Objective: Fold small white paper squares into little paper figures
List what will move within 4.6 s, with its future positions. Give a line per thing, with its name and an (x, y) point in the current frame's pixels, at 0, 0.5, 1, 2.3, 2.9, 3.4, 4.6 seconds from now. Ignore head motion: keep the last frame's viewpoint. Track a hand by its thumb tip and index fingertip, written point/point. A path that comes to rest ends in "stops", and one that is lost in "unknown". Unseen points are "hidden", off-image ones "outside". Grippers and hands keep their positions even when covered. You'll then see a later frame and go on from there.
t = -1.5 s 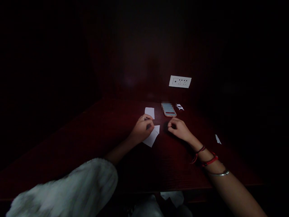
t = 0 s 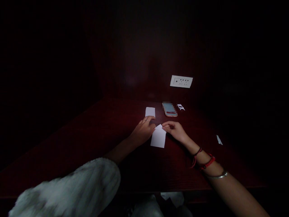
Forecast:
left hand: (154, 129)/(155, 129) (153, 126)/(154, 129) (157, 129)/(155, 128) (153, 127)/(152, 128) (153, 132)/(152, 133) (155, 134)/(159, 132) (155, 133)/(155, 134)
right hand: (164, 128)/(161, 126) (163, 130)/(160, 127) (166, 126)/(164, 128) (161, 132)/(161, 129) (163, 129)/(166, 132) (163, 130)/(160, 128) (164, 130)/(164, 121)

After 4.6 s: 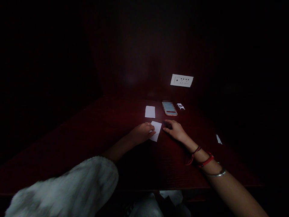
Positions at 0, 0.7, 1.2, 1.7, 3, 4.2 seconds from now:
white paper with fold creases: (155, 131) (164, 130) (164, 133) stops
left hand: (155, 132)/(154, 133) (157, 139)/(163, 138) (156, 140)/(160, 135) (157, 132)/(156, 121) (156, 132)/(157, 125) (156, 133)/(157, 127)
right hand: (164, 129)/(164, 120) (168, 126)/(166, 115) (163, 130)/(158, 128) (163, 132)/(158, 130) (162, 133)/(158, 133) (162, 129)/(158, 127)

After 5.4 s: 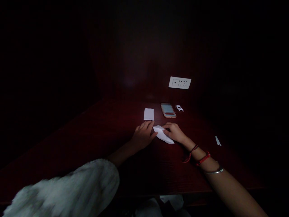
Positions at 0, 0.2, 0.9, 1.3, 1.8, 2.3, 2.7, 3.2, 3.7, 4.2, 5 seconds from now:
white paper with fold creases: (163, 135) (161, 133) (160, 132) (163, 133) (158, 131) (161, 141) (161, 141) (161, 142) (153, 145) (158, 143) (162, 135)
left hand: (157, 133)/(155, 122) (158, 137)/(154, 119) (154, 135)/(155, 121) (155, 130)/(151, 121) (152, 131)/(152, 125) (155, 136)/(156, 133) (153, 137)/(152, 133) (156, 135)/(159, 132) (156, 137)/(156, 134) (153, 137)/(157, 137) (155, 135)/(155, 137)
right hand: (165, 130)/(160, 129) (165, 128)/(164, 129) (168, 130)/(164, 123) (170, 133)/(166, 126) (169, 132)/(169, 116) (164, 137)/(157, 136) (163, 138)/(158, 137) (161, 135)/(157, 133) (161, 136)/(158, 137) (161, 135)/(159, 133) (167, 135)/(165, 123)

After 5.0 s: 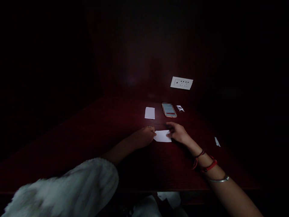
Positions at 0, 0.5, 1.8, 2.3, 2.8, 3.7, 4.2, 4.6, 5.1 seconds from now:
right hand: (168, 136)/(166, 124) (165, 135)/(161, 133) (164, 143)/(158, 143) (164, 142)/(158, 138) (163, 137)/(159, 139) (164, 135)/(163, 137) (175, 141)/(175, 144) (168, 140)/(163, 130) (165, 137)/(161, 135)

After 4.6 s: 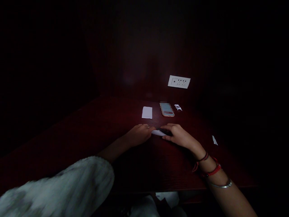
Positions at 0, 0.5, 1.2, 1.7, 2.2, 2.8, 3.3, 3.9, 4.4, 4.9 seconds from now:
white paper with fold creases: (158, 133) (156, 136) (155, 140) (154, 140) (155, 139) (155, 139) (156, 139) (155, 141) (153, 141) (154, 131)
left hand: (152, 133)/(156, 132) (154, 134)/(156, 133) (153, 135)/(155, 135) (155, 135)/(158, 136) (154, 137)/(157, 137) (154, 136)/(157, 136) (153, 139)/(156, 137) (153, 141)/(156, 137) (155, 133)/(156, 134) (156, 129)/(158, 130)
right hand: (164, 137)/(160, 128) (161, 135)/(158, 133) (161, 136)/(157, 136) (162, 140)/(157, 140) (166, 144)/(164, 145) (164, 140)/(163, 142) (167, 135)/(165, 137) (161, 140)/(160, 139) (160, 135)/(158, 135) (163, 131)/(162, 132)

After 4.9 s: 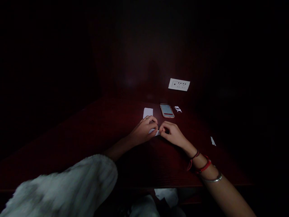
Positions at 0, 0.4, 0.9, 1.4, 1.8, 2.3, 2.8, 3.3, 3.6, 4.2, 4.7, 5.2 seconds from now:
white paper with fold creases: (154, 132) (155, 130) (155, 134) (154, 135) (155, 138) (159, 138) stops
left hand: (156, 130)/(158, 131) (154, 127)/(156, 129) (154, 128)/(155, 130) (154, 134)/(154, 129) (155, 139)/(155, 134) (153, 137)/(157, 138) (153, 139)/(156, 139) (153, 138)/(157, 137) stops
right hand: (162, 132)/(161, 133) (165, 129)/(164, 128) (164, 133)/(163, 135) (161, 134)/(160, 130) (159, 135)/(157, 136) (160, 133)/(160, 134) (158, 133)/(160, 134) (160, 133)/(163, 135) (161, 133)/(162, 135) (160, 133)/(163, 135) (162, 133)/(163, 136) (163, 134)/(165, 137)

